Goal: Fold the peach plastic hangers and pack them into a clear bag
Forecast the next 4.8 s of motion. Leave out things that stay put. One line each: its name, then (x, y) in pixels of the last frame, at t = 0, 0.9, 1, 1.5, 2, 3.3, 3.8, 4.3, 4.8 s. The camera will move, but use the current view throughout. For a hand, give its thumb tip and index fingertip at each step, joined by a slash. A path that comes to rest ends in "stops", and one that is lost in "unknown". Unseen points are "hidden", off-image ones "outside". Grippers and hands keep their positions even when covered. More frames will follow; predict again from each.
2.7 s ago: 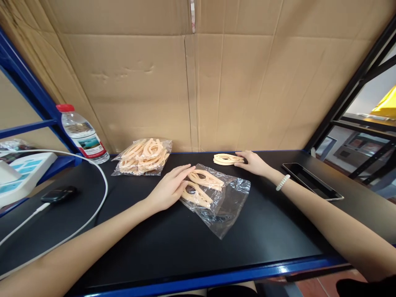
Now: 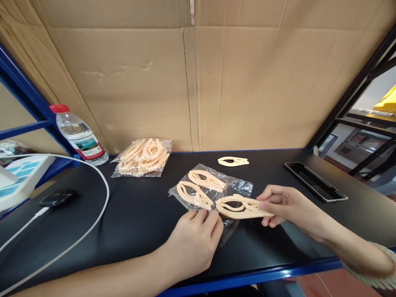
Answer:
clear plastic bag with a few folded peach hangers: (209, 198) (199, 196) (199, 196) (195, 195) (197, 195) (210, 199) stops
folded peach plastic hanger: (243, 207) (205, 206) (200, 203) (188, 195) (189, 194) (189, 194) (189, 194) hidden hidden
folded peach plastic hanger: (233, 162) (233, 162) (233, 162) (233, 162) (233, 162) (236, 164) (232, 159) (203, 184) (204, 187)
left hand: (210, 238)/(219, 221) (199, 225)/(206, 227) (200, 224)/(205, 227) (200, 223)/(206, 223) (203, 223)/(208, 221) (190, 194)/(195, 189) (190, 190)/(193, 184) (194, 180)/(197, 175) (192, 181)/(197, 180)
right hand: (254, 205)/(259, 206) (222, 213)/(220, 204) (216, 218)/(214, 205) (207, 209)/(204, 205) (210, 210)/(215, 206) (244, 168)/(242, 166) (237, 162)/(237, 164) (222, 181)/(209, 175) (223, 190)/(217, 185)

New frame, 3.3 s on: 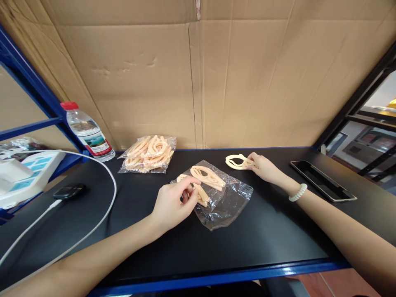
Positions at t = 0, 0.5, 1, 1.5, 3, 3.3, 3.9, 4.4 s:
clear plastic bag with a few folded peach hangers: (213, 193) (213, 193) (213, 193) (213, 193) (203, 190) (198, 188) (209, 191) (211, 203)
folded peach plastic hanger: (194, 189) (194, 189) hidden hidden (187, 187) (187, 188) (193, 190) (192, 197)
folded peach plastic hanger: (240, 162) (236, 157) (209, 180) (209, 183) (207, 180) (203, 179) (206, 180) (207, 189)
left hand: (195, 190)/(200, 185) (196, 186)/(199, 180) (200, 176)/(203, 171) (198, 177)/(203, 176) (224, 228)/(223, 192) (220, 226)/(221, 190) (213, 221)/(221, 212) (185, 231)/(193, 233)
right hand: (248, 165)/(246, 163) (242, 159)/(242, 161) (227, 177)/(214, 171) (229, 186)/(222, 181) (220, 193)/(223, 192) (216, 191)/(207, 184) (261, 174)/(245, 174) (243, 202)/(240, 199)

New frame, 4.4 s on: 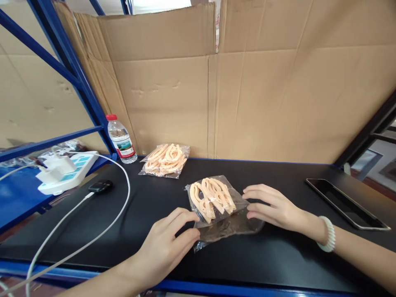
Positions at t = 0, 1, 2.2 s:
clear plastic bag with a few folded peach hangers: (220, 206) (219, 218) (213, 215)
folded peach plastic hanger: (202, 202) (204, 216) (200, 213)
folded peach plastic hanger: (217, 196) (223, 211) (219, 209)
left hand: (194, 231)/(201, 234) (192, 227)/(195, 221) (179, 237)/(191, 227)
right hand: (251, 212)/(248, 209) (247, 210)/(253, 221) (259, 216)/(244, 212)

